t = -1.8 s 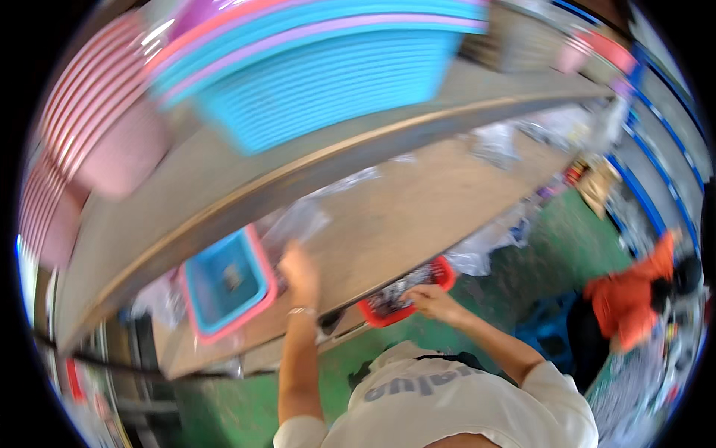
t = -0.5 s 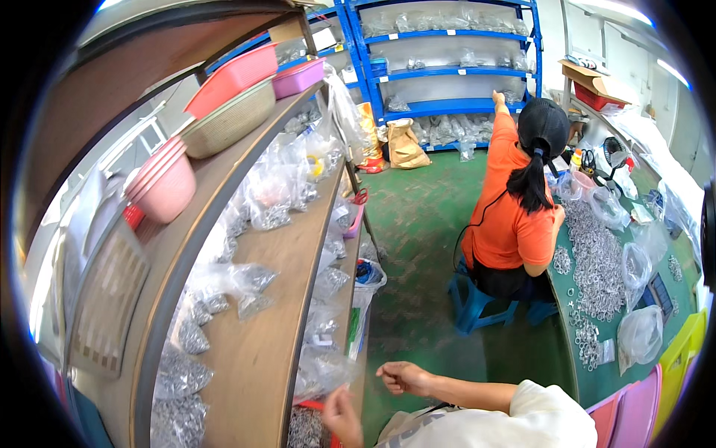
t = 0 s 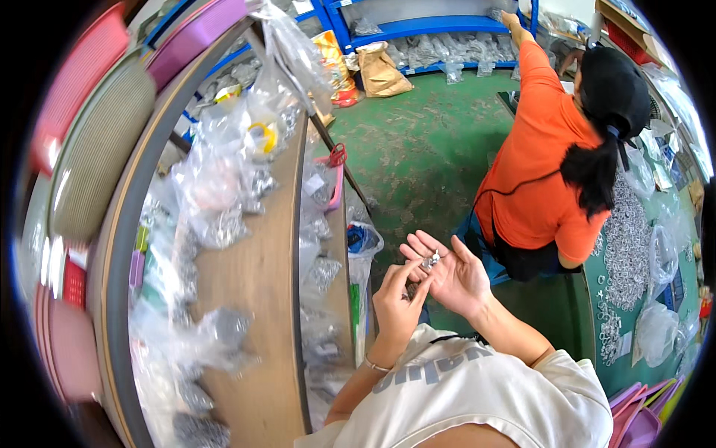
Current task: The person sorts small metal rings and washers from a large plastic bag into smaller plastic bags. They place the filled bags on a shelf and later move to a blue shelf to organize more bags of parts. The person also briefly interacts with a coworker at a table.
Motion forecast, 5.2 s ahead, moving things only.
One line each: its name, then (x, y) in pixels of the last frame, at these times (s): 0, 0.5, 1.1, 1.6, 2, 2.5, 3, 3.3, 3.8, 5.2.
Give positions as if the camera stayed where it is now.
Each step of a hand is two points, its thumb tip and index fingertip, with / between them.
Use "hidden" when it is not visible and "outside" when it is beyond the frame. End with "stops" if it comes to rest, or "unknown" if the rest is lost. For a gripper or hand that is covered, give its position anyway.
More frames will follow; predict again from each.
handful of small metal parts: (431, 261) (419, 124) (439, 63) hidden hidden hidden outside hidden hidden hidden
left hand: (427, 278)/(418, 261) (414, 130)/(412, 123) (438, 63)/(437, 61) (437, 28)/(436, 28) (437, 16)/(437, 15) (439, 4)/(439, 4) outside outside outside outside
right hand: (455, 235)/(420, 231) (440, 117)/(415, 112) (445, 62)/(438, 61) (442, 29)/(438, 28) (442, 17)/(436, 16) (442, 4)/(439, 5) outside outside outside outside

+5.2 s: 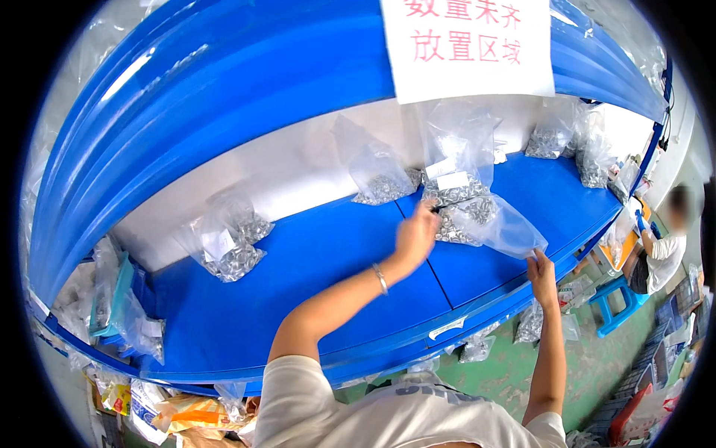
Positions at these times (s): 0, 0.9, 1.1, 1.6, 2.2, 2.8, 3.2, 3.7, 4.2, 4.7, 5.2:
handful of small metal parts: hidden hidden hidden hidden hidden hidden hidden (478, 323) (466, 327) (462, 331) (458, 331)
lightly filled clear bag of metal parts: (378, 176) (370, 182) (365, 188) (365, 192) (366, 200) (371, 196) (367, 201) (372, 199) (372, 198) (366, 203) (367, 203)
left hand: (432, 217)/(428, 196) (348, 121)/(340, 138) (327, 129)/(321, 146) (333, 142)/(318, 161) (344, 182)/(339, 180) (339, 143)/(326, 157) (324, 211)/(316, 204) (341, 197)/(329, 200) (365, 175)/(346, 166) (375, 209)/(384, 207) (378, 215)/(381, 212)
right hand: (528, 258)/(525, 255) (517, 271)/(513, 266) (518, 270)/(513, 267) (517, 270)/(512, 267) (540, 279)/(528, 278) (482, 312)/(470, 321) (480, 313)/(467, 324) (485, 315)/(472, 322) (470, 321)/(463, 327) (468, 325)/(459, 328) (462, 325)/(456, 331)

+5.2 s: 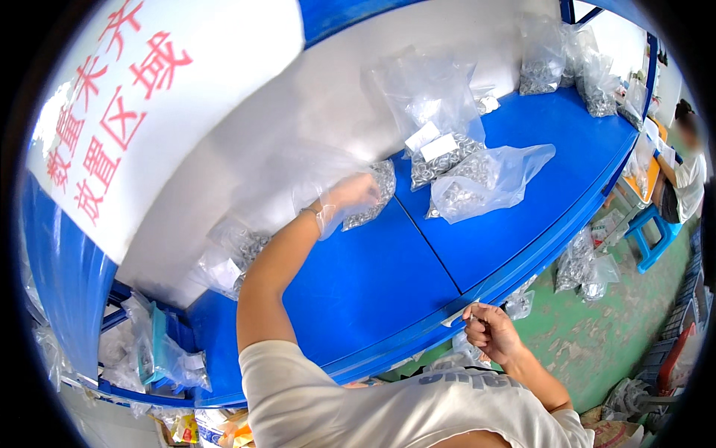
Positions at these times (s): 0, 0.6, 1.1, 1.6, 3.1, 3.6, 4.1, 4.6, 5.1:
handful of small metal parts: (471, 317) (462, 318) (447, 323) (444, 329) (450, 341) (455, 342) (460, 342) (472, 335) (467, 330)
single small metal ring: hidden hidden (397, 308) (429, 327) (436, 337) (440, 337) (447, 336) (452, 336) (292, 212)
left hand: (372, 203)/(375, 198) (340, 183)/(335, 184) (394, 316)/(394, 322) (420, 340)/(436, 340) (437, 349)/(442, 345) (443, 349)/(448, 346) (448, 347)/(452, 349) (454, 349)/(461, 350) (299, 218)/(299, 216)
right hand: (475, 309)/(469, 318) (466, 309)/(459, 317) (446, 310)/(438, 315) (446, 329)/(438, 319) (455, 348)/(450, 331) (458, 351)/(454, 333) (461, 353)/(457, 334) (471, 344)/(472, 325) (467, 338)/(467, 326)

